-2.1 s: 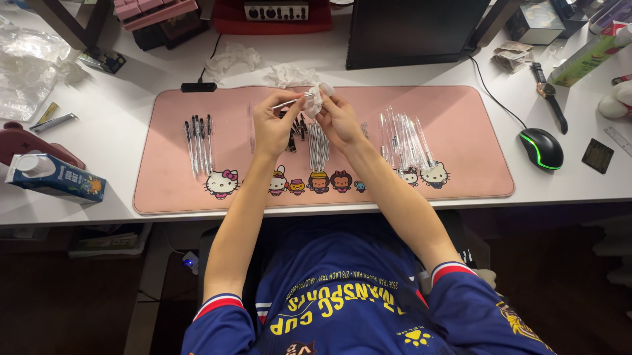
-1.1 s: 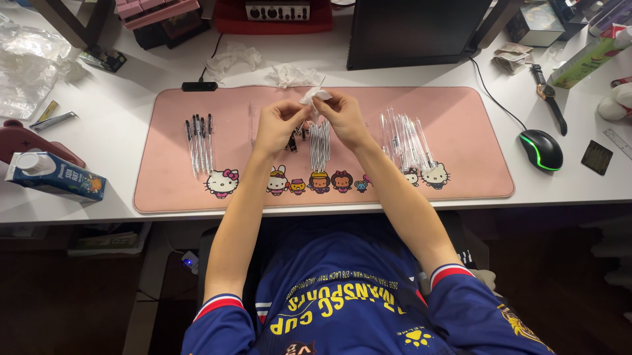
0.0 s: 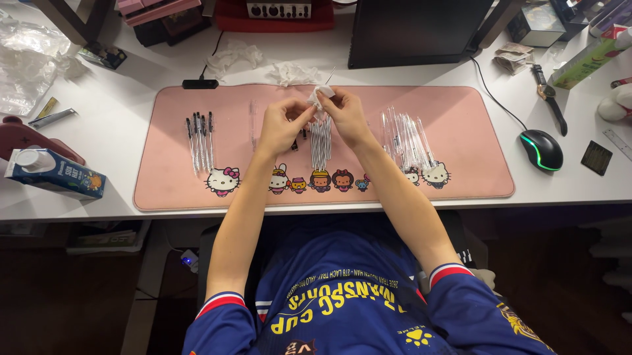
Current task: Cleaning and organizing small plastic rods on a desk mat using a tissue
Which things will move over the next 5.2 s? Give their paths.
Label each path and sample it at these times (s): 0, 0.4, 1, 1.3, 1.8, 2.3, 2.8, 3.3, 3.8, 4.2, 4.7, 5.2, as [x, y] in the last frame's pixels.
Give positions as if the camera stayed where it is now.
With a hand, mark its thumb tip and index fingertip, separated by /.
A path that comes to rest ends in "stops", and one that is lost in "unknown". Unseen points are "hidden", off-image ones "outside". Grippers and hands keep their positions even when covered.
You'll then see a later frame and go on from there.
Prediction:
crumpled white tissue: [319, 96] [318, 97] [328, 92] [320, 97] [335, 89] [343, 86] [318, 95] [322, 95] [361, 75] [341, 81] [324, 78] [324, 78]
thin white pen refill: [319, 95] [320, 91] [322, 101] [322, 91] [326, 98] [328, 97] [323, 90] [325, 86] [326, 92] [300, 72] [314, 90] [337, 90]
left hand: [319, 109]/[317, 109] [318, 109]/[313, 107] [318, 114]/[316, 111] [318, 110]/[316, 110] [319, 115]/[319, 116] [320, 115]/[319, 116] [318, 106]/[318, 110] [320, 109]/[319, 113] [315, 111]/[314, 116] [296, 95]/[299, 100] [307, 106]/[309, 107] [278, 92]/[285, 92]
right hand: [316, 94]/[315, 92] [311, 97]/[312, 95] [324, 84]/[323, 87] [313, 96]/[314, 95] [333, 78]/[330, 81] [341, 75]/[339, 77] [317, 92]/[315, 92] [318, 93]/[317, 92] [367, 67]/[359, 64] [338, 80]/[343, 78] [327, 81]/[323, 77] [344, 75]/[344, 66]

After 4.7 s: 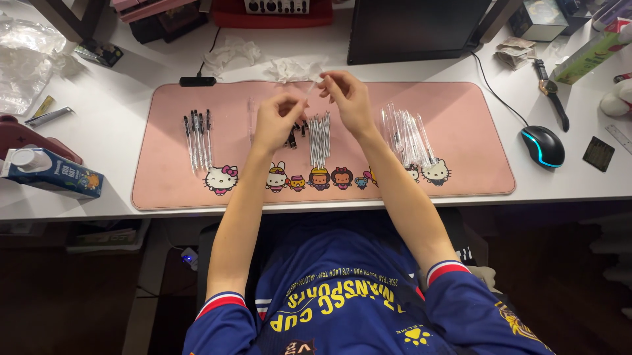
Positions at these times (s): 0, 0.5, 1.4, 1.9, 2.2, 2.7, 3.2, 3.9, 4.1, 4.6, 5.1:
thin white pen refill: [313, 87] [337, 87] [341, 88] [347, 82] [342, 85] [325, 96] [302, 119] [283, 114] [264, 107] hidden hidden
clear plastic pen barrel: [250, 120] [253, 113] [258, 101] [299, 130] [299, 132] [299, 132] [300, 123] [283, 114] [264, 107] [254, 114] [254, 118]
left hand: [306, 103]/[308, 104] [276, 90]/[284, 89] [261, 91]/[257, 96] [307, 120]/[307, 122] [308, 121]/[309, 125] [310, 119]/[311, 124] [308, 110]/[307, 111] [292, 99]/[287, 94] [270, 97]/[264, 99] [256, 113]/[250, 115] [259, 101]/[245, 105]
right hand: [326, 78]/[322, 73] [343, 72]/[344, 62] [353, 73]/[357, 60] [363, 66]/[368, 57] [359, 67]/[364, 59] [338, 78]/[343, 68] [318, 90]/[313, 87] [319, 90]/[316, 84] [314, 101]/[316, 99] [299, 109]/[308, 110] [302, 110]/[311, 111]

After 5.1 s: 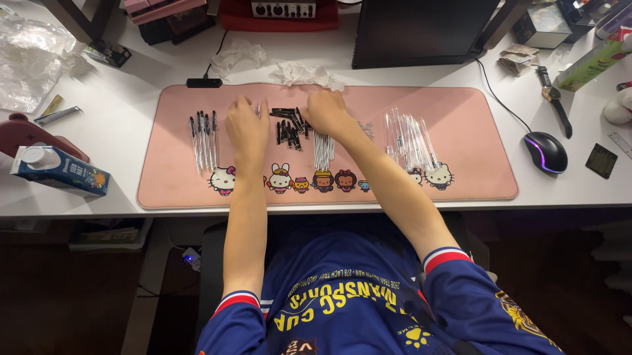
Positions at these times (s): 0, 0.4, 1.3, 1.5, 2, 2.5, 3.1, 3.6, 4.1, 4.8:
crumpled white tissue: [328, 79] [328, 79] [328, 79] [328, 79] [330, 75] [322, 81] [324, 90] [330, 88] [332, 93] [329, 100]
black pen cap: hidden [312, 108] [289, 81] [284, 79] [285, 79] [302, 86] [310, 102] [313, 102] [311, 96] [307, 98]
left hand: [264, 103]/[251, 107] [294, 93]/[293, 100] [288, 95]/[287, 94] [285, 93]/[284, 94] [284, 93]/[283, 94] [300, 97]/[300, 96] [312, 106]/[311, 104] [317, 109]/[312, 106] [303, 98]/[302, 97] [303, 95]/[301, 89]
right hand: [306, 112]/[315, 113] [314, 99]/[318, 105] [320, 69]/[323, 65] [317, 84]/[322, 61] [337, 77]/[340, 72] [310, 91]/[310, 81] [313, 96]/[313, 94] [314, 92]/[316, 94] [315, 93]/[317, 95] [310, 102]/[311, 100]

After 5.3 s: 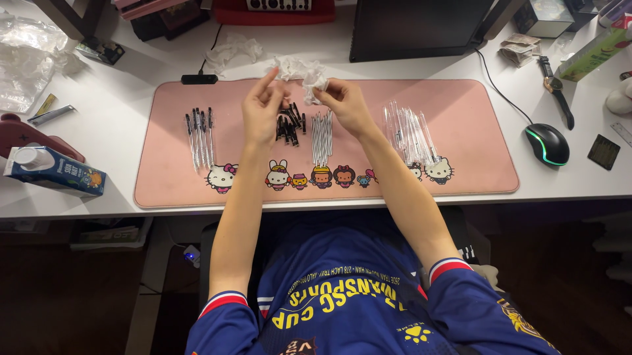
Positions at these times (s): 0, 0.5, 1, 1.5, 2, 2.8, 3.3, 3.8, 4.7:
crumpled white tissue: [314, 85] [313, 89] [320, 83] [313, 89] [311, 88] [313, 95] stops
left hand: [280, 83]/[278, 70] [306, 98]/[294, 96] [304, 97]/[303, 97] [303, 91]/[300, 91] [309, 96]/[305, 95] [301, 95]/[307, 100] [307, 97]/[308, 97] [306, 94]/[308, 103] [304, 94]/[304, 107]
right hand: [308, 92]/[308, 86] [300, 102]/[301, 92] [308, 92]/[313, 87] [310, 87]/[308, 86] stops

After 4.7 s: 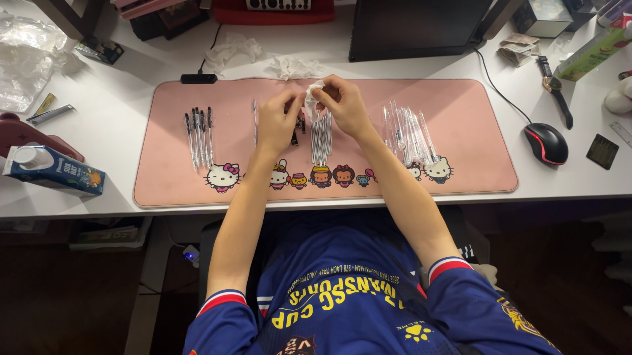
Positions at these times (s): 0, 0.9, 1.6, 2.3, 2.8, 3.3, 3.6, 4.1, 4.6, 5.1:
crumpled white tissue: [313, 99] [311, 92] [315, 84] [307, 97] [318, 89] [307, 86] [310, 82] stops
clear plastic pen barrel: [255, 121] [255, 121] [255, 121] [255, 121] [255, 121] [255, 121] [255, 121] [255, 121] [255, 121] [255, 104]
black pen cap: hidden hidden [298, 79] [297, 87] [277, 83] [297, 87] [307, 95] [318, 92] [321, 90] [322, 89]
left hand: [304, 93]/[304, 107] [298, 88]/[295, 116] [295, 85]/[297, 91] [300, 94]/[301, 88] [281, 83]/[278, 81] [299, 91]/[299, 86] [307, 98]/[308, 94] [250, 85]/[246, 94] [262, 112]/[246, 110] [261, 103]/[248, 105]
right hand: [313, 90]/[313, 89] [319, 82]/[317, 81] [325, 76]/[320, 75] [306, 93]/[304, 86] [324, 83]/[325, 81] [307, 85]/[307, 74] [307, 89]/[307, 83] [323, 77]/[325, 71] [327, 75]/[328, 71] [329, 74]/[330, 70]

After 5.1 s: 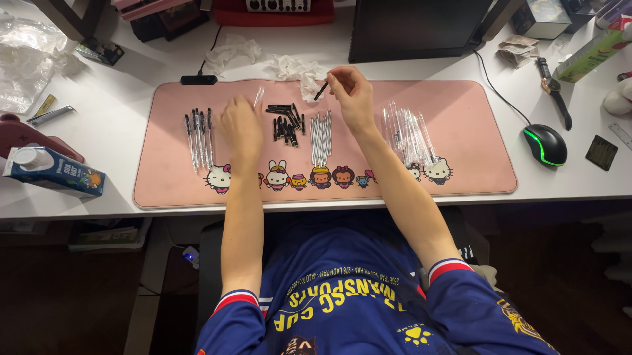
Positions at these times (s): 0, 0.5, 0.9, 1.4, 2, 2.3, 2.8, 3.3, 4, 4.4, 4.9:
thin white pen refill: hidden [303, 114] [306, 120] [306, 120] [303, 120] [303, 120] [313, 110] [310, 109] [310, 110] [310, 110] [310, 94]
clear plastic pen barrel: [255, 105] [304, 114] [306, 120] [306, 120] [302, 120] [303, 120] [313, 110] [310, 110] [310, 110] [310, 110] [310, 94]
black pen cap: [322, 90] [329, 82] [333, 82] [325, 87] [316, 94] [316, 94] [323, 84] [317, 81] [319, 80] [318, 81] [330, 74]
left hand: [260, 103]/[248, 106] [308, 114]/[308, 111] [311, 117]/[311, 116] [313, 116]/[311, 114] [311, 111]/[312, 108] [311, 111]/[312, 107] [315, 115]/[320, 122] [312, 113]/[317, 117] [316, 115]/[318, 114] [316, 117]/[316, 115] [311, 108]/[307, 99]
right hand: [328, 75]/[330, 71] [339, 69]/[338, 67] [343, 68]/[341, 66] [332, 73]/[331, 71] [321, 80]/[321, 77] [321, 80]/[318, 77] [326, 80]/[325, 69] [306, 98]/[317, 67] [310, 90]/[310, 80] [311, 90]/[308, 97] [317, 83]/[317, 85]

